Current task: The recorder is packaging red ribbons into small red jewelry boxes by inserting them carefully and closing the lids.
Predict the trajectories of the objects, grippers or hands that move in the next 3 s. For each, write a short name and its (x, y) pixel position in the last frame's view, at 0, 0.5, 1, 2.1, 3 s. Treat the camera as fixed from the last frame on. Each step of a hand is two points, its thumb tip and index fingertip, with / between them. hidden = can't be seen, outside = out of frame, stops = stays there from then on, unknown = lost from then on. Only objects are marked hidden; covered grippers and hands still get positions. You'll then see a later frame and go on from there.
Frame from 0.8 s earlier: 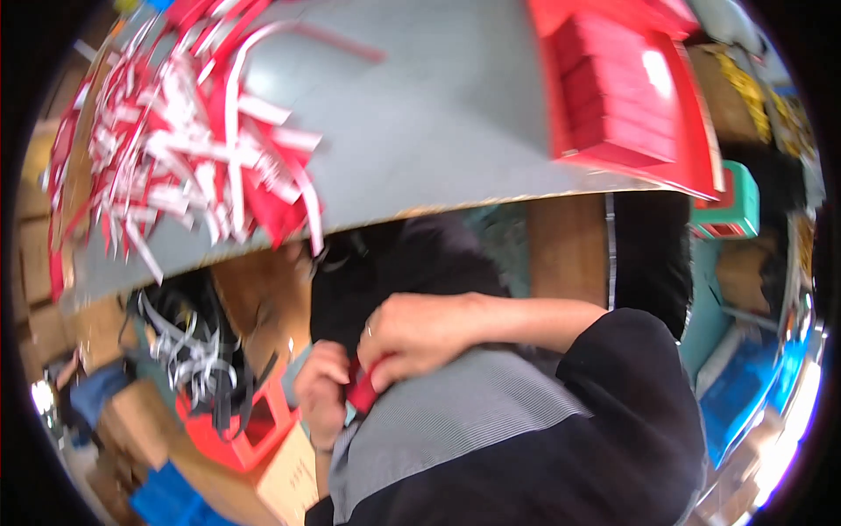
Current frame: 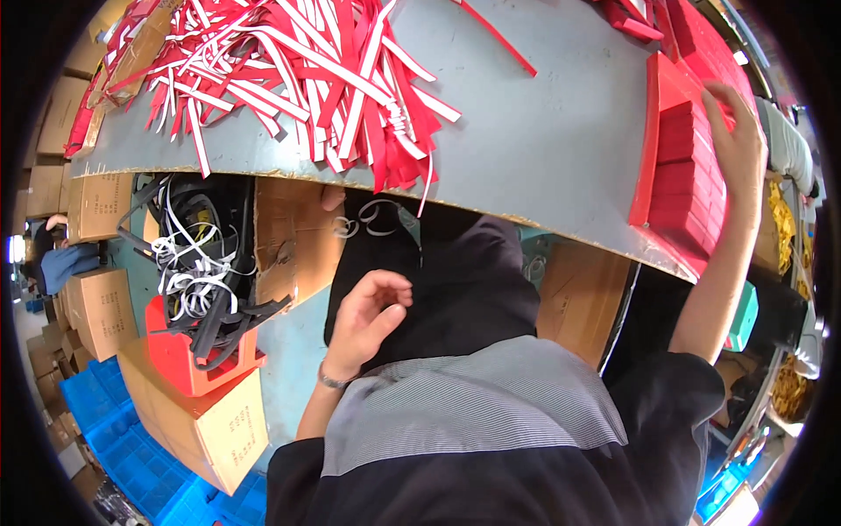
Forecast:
red ribbon strip: hidden hidden (303, 308) (314, 314) (133, 485)
left hand: (404, 309)/(405, 286) (371, 302)/(374, 289) (356, 327)/(364, 321) (373, 315)/(379, 312) unknown
right hand: (706, 90)/(706, 81) (411, 213)/(396, 211) (359, 316)/(344, 300) (387, 311)/(377, 304) (403, 191)/(406, 191)

